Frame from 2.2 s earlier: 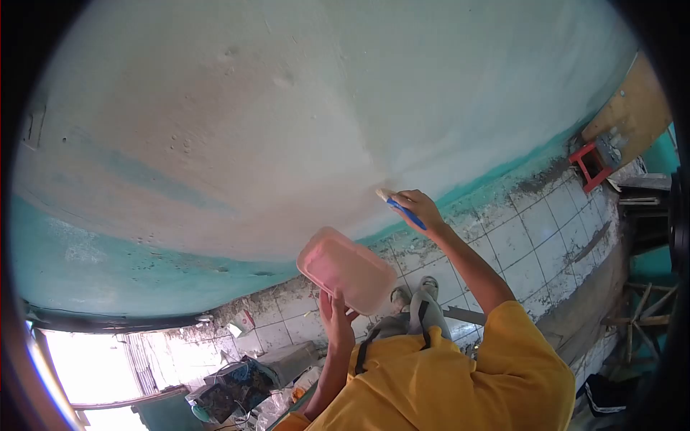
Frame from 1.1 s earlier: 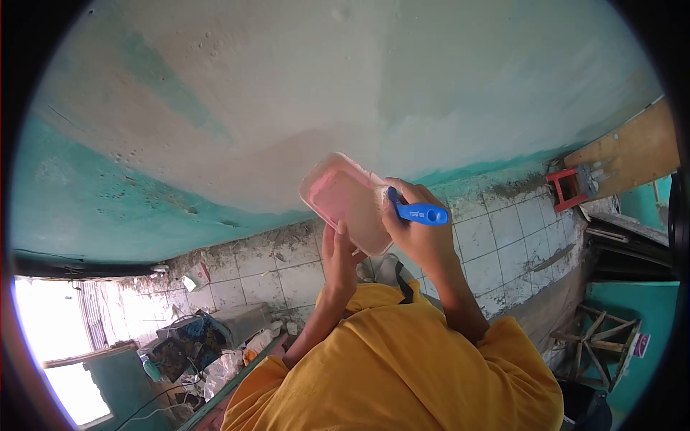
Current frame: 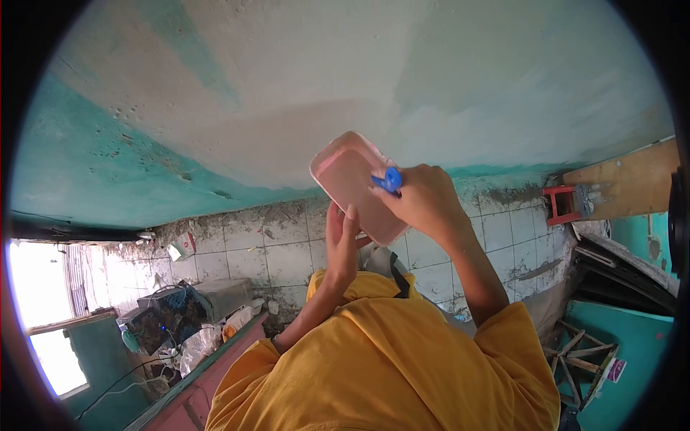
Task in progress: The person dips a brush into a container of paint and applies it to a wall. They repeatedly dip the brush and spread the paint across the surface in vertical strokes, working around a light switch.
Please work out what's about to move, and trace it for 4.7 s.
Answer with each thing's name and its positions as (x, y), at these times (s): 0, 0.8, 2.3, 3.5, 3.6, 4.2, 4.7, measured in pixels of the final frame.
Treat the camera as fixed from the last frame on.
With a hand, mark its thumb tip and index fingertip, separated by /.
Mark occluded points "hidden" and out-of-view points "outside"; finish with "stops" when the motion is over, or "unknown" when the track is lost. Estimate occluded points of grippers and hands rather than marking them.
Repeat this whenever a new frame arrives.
pink plastic paint container: (358, 186) (361, 182) (371, 187) (372, 170) (368, 168) (357, 169) (355, 176)
blue-handled paintbrush: (385, 181) (385, 190) (433, 161) (523, 46) hidden (447, 9) outside
left hand: (347, 207)/(350, 196) (349, 199)/(351, 190) (350, 202)/(346, 191) (357, 187)/(350, 177) (349, 186)/(347, 177) (337, 186)/(336, 178) (333, 193)/(333, 186)
right hand: (378, 191)/(382, 180) (378, 201)/(385, 194) (412, 163)/(414, 146) (512, 35)/(503, 20) unknown

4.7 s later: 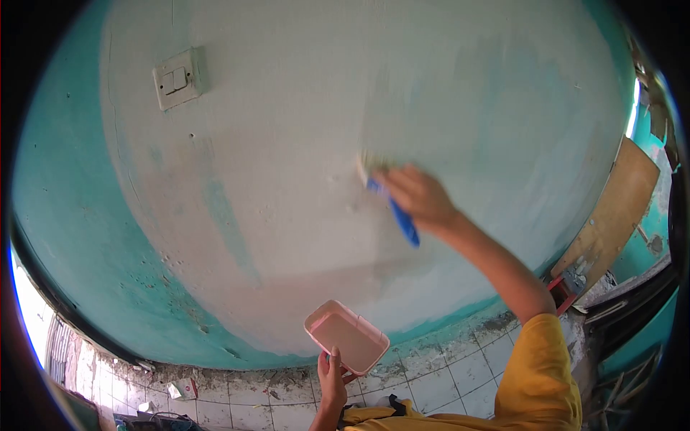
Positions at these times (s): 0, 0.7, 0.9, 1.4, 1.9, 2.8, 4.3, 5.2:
pink plastic paint container: (347, 337) (343, 339) (341, 337) (345, 335) (348, 344) (331, 346) (297, 332) (304, 338)
blue-handled paintbrush: (386, 196) (375, 193) (367, 250) (370, 182) (387, 160) (376, 259) (364, 300) (383, 243)
left hand: (332, 349)/(332, 347) (329, 351)/(329, 347) (327, 349)/(326, 344) (333, 347)/(331, 343) (339, 358)/(335, 354) (321, 360)/(318, 355) (278, 336)/(285, 333) (287, 345)/(292, 341)
right hand: (395, 194)/(380, 175) (384, 189)/(365, 173) (374, 252)/(356, 241) (381, 181)/(361, 160) (386, 165)/(375, 153) (381, 257)/(369, 241) (367, 296)/(357, 285) (384, 238)/(379, 222)

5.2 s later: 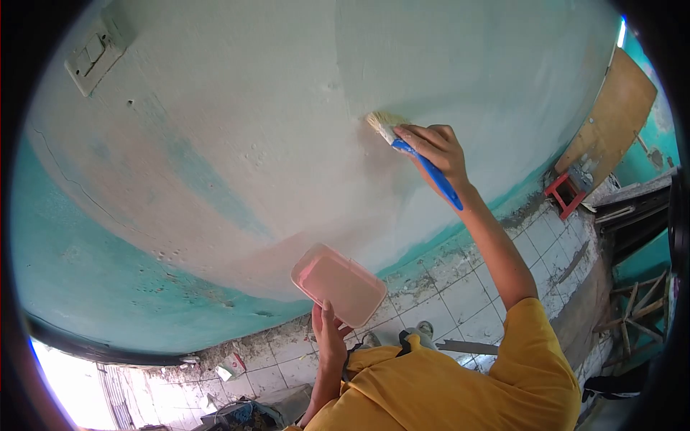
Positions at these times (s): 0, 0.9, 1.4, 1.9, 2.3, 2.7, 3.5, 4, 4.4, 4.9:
pink plastic paint container: (339, 286) (323, 299) (326, 298) (321, 295) (321, 293) (323, 294) (327, 298) (332, 295) (325, 296) (321, 293)
blue-handled paintbrush: (410, 153) (393, 235) (402, 209) (410, 195) (394, 239) (403, 190) (394, 227) (400, 172) (385, 212) (380, 235)
left hand: (324, 302)/(325, 292) (308, 314)/(310, 306) (310, 311)/(313, 301) (304, 308)/(309, 299) (303, 306)/(308, 297) (306, 308)/(310, 299) (311, 312)/(315, 303) (314, 309)/(319, 299) (308, 309)/(314, 300) (304, 307)/(311, 297)
right hand: (407, 148)/(400, 129) (392, 235)/(386, 225) (397, 196)/(412, 190) (410, 180)/(418, 175) (394, 224)/(401, 222) (404, 176)/(417, 170) (395, 217)/(401, 214) (399, 162)/(410, 155) (381, 196)/(391, 192) (380, 223)/(391, 220)

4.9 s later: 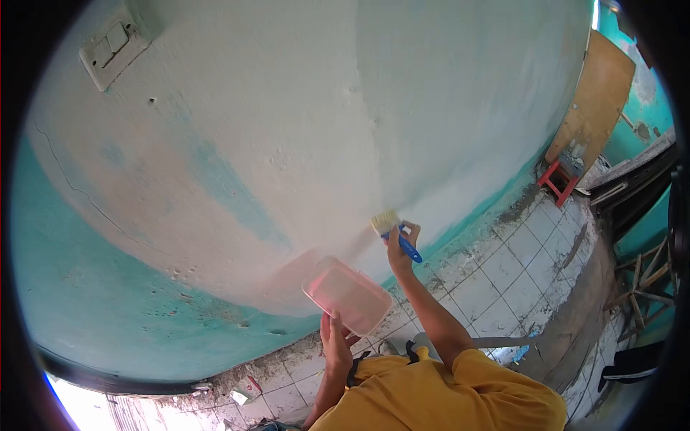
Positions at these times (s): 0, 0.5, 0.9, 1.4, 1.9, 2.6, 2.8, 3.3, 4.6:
pink plastic paint container: (347, 297) (341, 297) (346, 297) (350, 294) (358, 295) (386, 292) (392, 293) (395, 299) (342, 305)
blue-handled paintbrush: (397, 236) (390, 182) (394, 198) (393, 229) (391, 161) (416, 135) (416, 206) (411, 154) (426, 223)
left hand: (333, 312)/(336, 304) (326, 313)/(329, 304) (330, 310)/(333, 303) (336, 309)/(336, 300) (348, 314)/(345, 303) (380, 314)/(373, 304) (388, 315)/(378, 307) (393, 320)/(382, 313) (330, 320)/(328, 312)
right hand: (396, 223)/(405, 220) (390, 168)/(400, 161) (387, 182)/(400, 175) (389, 219)/(397, 215) (388, 145)/(400, 138) (415, 131)/(406, 114) (413, 199)/(404, 191) (409, 152)/(394, 132) (414, 219)/(418, 209)

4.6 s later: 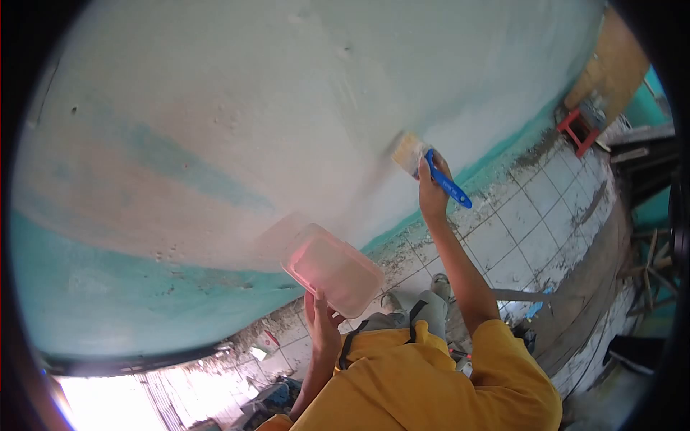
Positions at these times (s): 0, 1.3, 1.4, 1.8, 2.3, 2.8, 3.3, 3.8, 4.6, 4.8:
pink plastic paint container: (333, 270) (332, 274) (329, 274) (325, 276) (325, 272) (326, 271) (321, 268) (331, 257) (388, 237) (391, 236)
blue-handled paintbrush: (431, 169) (411, 152) (410, 147) (402, 174) (391, 110) (356, 17) (394, 170) (404, 43) (394, 17) hidden
left hand: (318, 291)/(320, 277) (314, 289)/(321, 278) (311, 290)/(318, 279) (307, 294)/(314, 281) (306, 291)/(317, 276) (308, 292)/(317, 277) (303, 288)/(310, 272) (313, 284)/(316, 264) (381, 264)/(376, 250) (391, 265)/(379, 243)
right hand: (416, 164)/(421, 152) (401, 136)/(413, 128) (404, 135)/(416, 126) (392, 161)/(406, 159) (382, 88)/(400, 87) outside (381, 159)/(394, 150) (392, 53)/(380, 34) (388, 20)/(373, 12) unknown

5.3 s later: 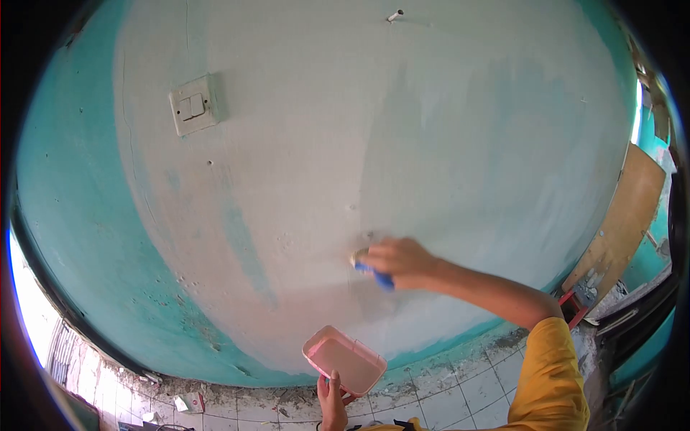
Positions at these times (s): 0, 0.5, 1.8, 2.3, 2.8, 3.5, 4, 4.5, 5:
pink plastic paint container: (344, 361) (341, 362) (311, 355) (306, 364) (311, 368) (309, 366) (306, 365) (298, 363) (306, 365)
blue-handled paintbrush: (371, 269) (364, 207) (361, 340) (341, 373) (351, 372) (365, 348) (376, 216) (343, 284) (341, 228)
left hand: (333, 373)/(333, 368) (329, 375)/(328, 370) (299, 366)/(295, 357) (301, 378)/(291, 367) (300, 378)/(294, 371) (296, 375)/(290, 368) (289, 372)/(292, 366) (283, 372)/(285, 365) (290, 374)/(293, 368)
right hand: (371, 271)/(360, 260) (368, 199)/(354, 180) (344, 331)/(345, 317) (328, 368)/(330, 361) (337, 363)/(338, 351) (348, 338)/(353, 327) (356, 208)/(362, 187) (342, 285)/(331, 275) (349, 224)/(327, 207)

